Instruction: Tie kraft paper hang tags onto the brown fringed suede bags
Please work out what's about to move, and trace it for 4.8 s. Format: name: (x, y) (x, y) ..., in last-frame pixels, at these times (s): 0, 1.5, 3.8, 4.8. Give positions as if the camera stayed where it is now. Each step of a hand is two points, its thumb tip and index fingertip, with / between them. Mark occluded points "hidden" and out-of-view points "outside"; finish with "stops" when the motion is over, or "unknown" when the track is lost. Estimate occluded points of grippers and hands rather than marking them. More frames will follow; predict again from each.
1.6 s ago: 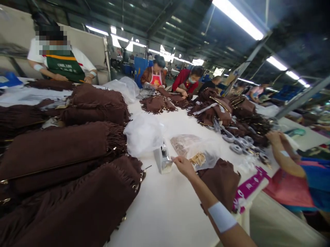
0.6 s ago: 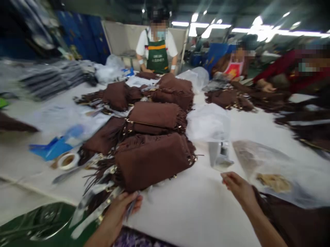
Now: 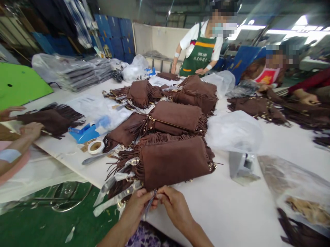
right hand: (162, 195)/(158, 200) (171, 191)/(166, 194) (151, 192)/(152, 197) (181, 183)/(181, 188)

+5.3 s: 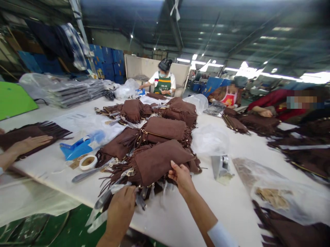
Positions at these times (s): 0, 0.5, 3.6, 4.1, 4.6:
kraft paper hang tag: hidden hidden hidden (286, 195) (250, 199)
left hand: (135, 193)/(137, 190) (150, 187)/(151, 191) (269, 188)/(263, 186) (269, 198)/(264, 201) (220, 197)/(220, 200)
right hand: (172, 161)/(175, 166) (175, 161)/(177, 165) (323, 209)/(315, 210) (302, 199)/(292, 199) (261, 199)/(255, 201)

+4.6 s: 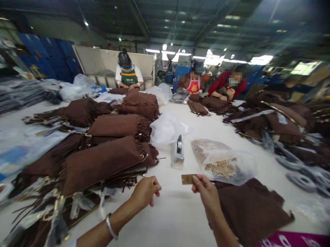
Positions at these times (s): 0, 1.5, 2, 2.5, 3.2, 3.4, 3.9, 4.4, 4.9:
kraft paper hang tag: (188, 179) hidden outside hidden hidden hidden hidden hidden hidden
left hand: (159, 187)/(159, 191) (59, 227)/(63, 236) (63, 223)/(63, 235) (46, 212)/(55, 217) (50, 222)/(56, 231) (50, 211)/(66, 210) (49, 206)/(54, 204) (44, 209)/(49, 209) (41, 217)/(46, 211)
right hand: (195, 177)/(193, 180) (84, 220)/(83, 228) (64, 231)/(74, 232) (65, 211)/(71, 213) (57, 222)/(62, 221) (67, 205)/(77, 208) (50, 197)/(58, 200) (48, 193)/(47, 200) (50, 194)/(47, 200)

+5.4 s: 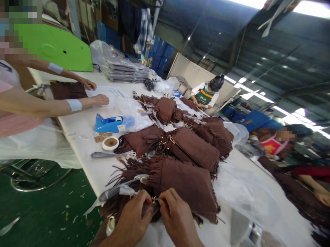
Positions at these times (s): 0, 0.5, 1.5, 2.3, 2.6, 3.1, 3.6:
kraft paper hang tag: hidden hidden hidden (168, 228) (166, 227) (174, 241) (156, 243)
left hand: (150, 205)/(151, 206) (151, 197)/(151, 204) (150, 182)/(151, 190) (155, 195)/(153, 198) (154, 193)/(152, 199) (153, 198)/(158, 197) (152, 201)/(156, 198)
right hand: (163, 200)/(160, 205) (162, 201)/(158, 201) (158, 197)/(154, 198) (160, 196)/(155, 199) (161, 196)/(157, 199) (161, 212)/(157, 203) (162, 228)/(161, 228)

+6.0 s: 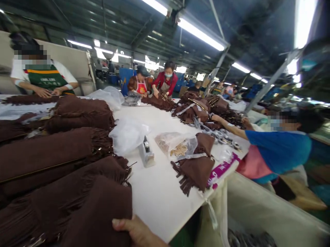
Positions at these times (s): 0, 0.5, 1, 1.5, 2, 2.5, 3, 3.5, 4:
brown fringed suede bag: (101, 216) (159, 197) (151, 191) (138, 185) stops
brown fringed suede bag: (59, 196) (59, 196) (59, 196) (53, 201) (7, 224) outside outside outside (18, 245)
right hand: (116, 229)/(115, 207) (169, 188)/(172, 183) (140, 194)/(141, 192) (73, 207)/(56, 213) (26, 225)/outside outside outside outside outside

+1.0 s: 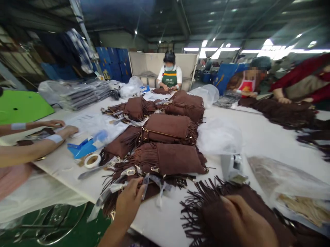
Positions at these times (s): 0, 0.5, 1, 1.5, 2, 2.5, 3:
brown fringed suede bag: (237, 216) (218, 193) stops
brown fringed suede bag: (175, 159) (171, 156) (159, 154) (144, 159) (147, 162) (149, 164) (152, 165)
left hand: (142, 185)/(142, 180) (139, 175)/(141, 168) (153, 166)/(155, 161) (113, 176)/(112, 185) (118, 207)/(115, 199) (121, 201)/(126, 199) (123, 194)/(127, 189)
right hand: (227, 206)/(226, 204) (176, 167)/(169, 164) (166, 161)/(157, 158) (132, 172)/(125, 168) (135, 180)/(129, 176) (125, 191)/(117, 190) (125, 193)/(119, 190)

